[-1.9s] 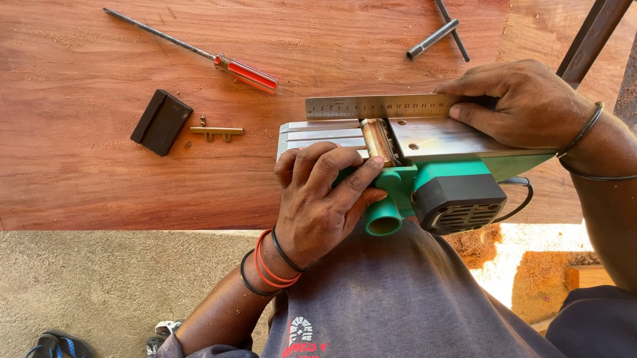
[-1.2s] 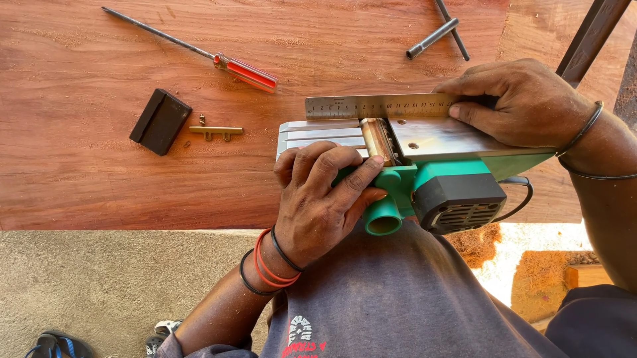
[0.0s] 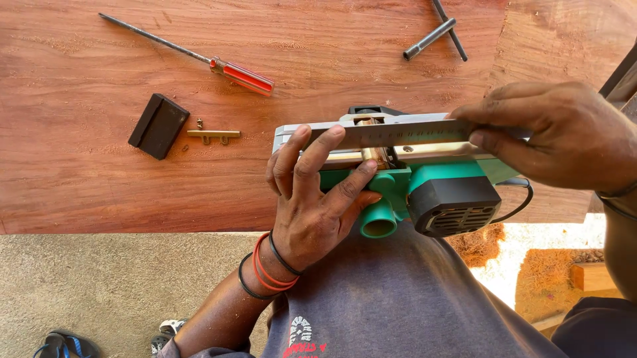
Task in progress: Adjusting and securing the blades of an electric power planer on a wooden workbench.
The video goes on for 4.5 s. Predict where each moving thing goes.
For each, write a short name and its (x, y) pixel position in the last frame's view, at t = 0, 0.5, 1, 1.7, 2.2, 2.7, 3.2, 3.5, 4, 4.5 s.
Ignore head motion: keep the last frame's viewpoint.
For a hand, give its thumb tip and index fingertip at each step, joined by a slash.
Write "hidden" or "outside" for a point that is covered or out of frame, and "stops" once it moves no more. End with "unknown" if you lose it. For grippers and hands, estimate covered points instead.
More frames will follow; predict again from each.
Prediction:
right hand: (476, 139)/(459, 115) (477, 147)/(457, 120) (475, 147)/(454, 120) (473, 146)/(453, 119) (471, 147)/(451, 122) (469, 148)/(450, 121) stops

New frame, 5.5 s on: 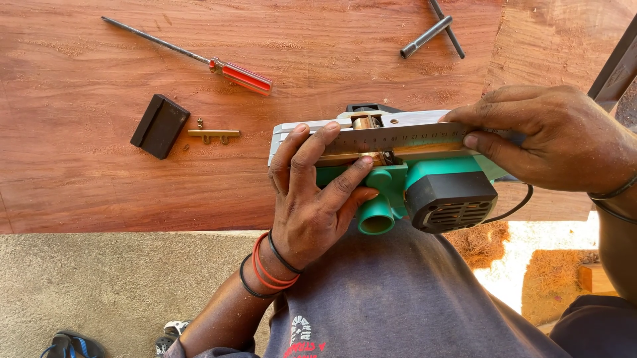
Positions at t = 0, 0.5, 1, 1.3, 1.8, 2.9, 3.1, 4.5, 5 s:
steel try square with dark handle: (428, 134) (430, 134) (584, 45) (557, 33) (539, 38) outside stops
green electric power planer: (410, 169) (410, 169) (422, 164) (423, 166) (429, 161) (429, 169) (426, 169) (419, 173) (419, 172)
left hand: (372, 191)/(370, 159) (373, 191)/(369, 160) (378, 191)/(371, 158) (379, 195)/(371, 163) (380, 200)/(371, 169) (377, 215)/(384, 170) (376, 214)/(382, 172) (376, 219)/(372, 176) (375, 216)/(373, 179)
right hand: (467, 144)/(451, 117) (467, 143)/(452, 116) (564, 29)/(548, 21) (546, 53)/(542, 49) (516, 61)/(529, 48) (510, 53)/(514, 47) (423, 110)/(422, 101) (374, 146)/(375, 142) (370, 149)/(377, 141)

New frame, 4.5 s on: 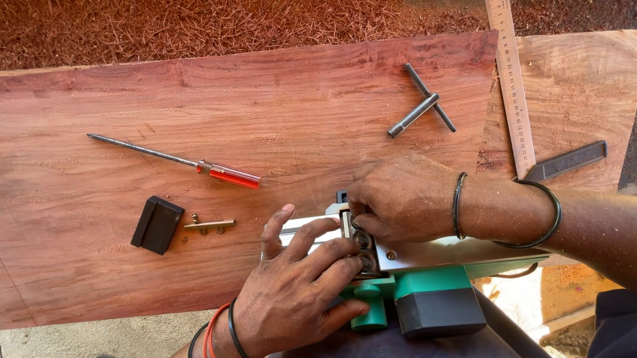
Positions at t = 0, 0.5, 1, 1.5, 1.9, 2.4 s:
green electric power planer: (406, 262) (405, 262) (406, 262) (406, 267) (403, 271) (404, 274)
right hand: (361, 223)/(364, 214) (358, 228)/(365, 217) (358, 226)/(359, 216) (374, 253)/(366, 238) (371, 270)/(367, 260) (371, 268)/(374, 255)

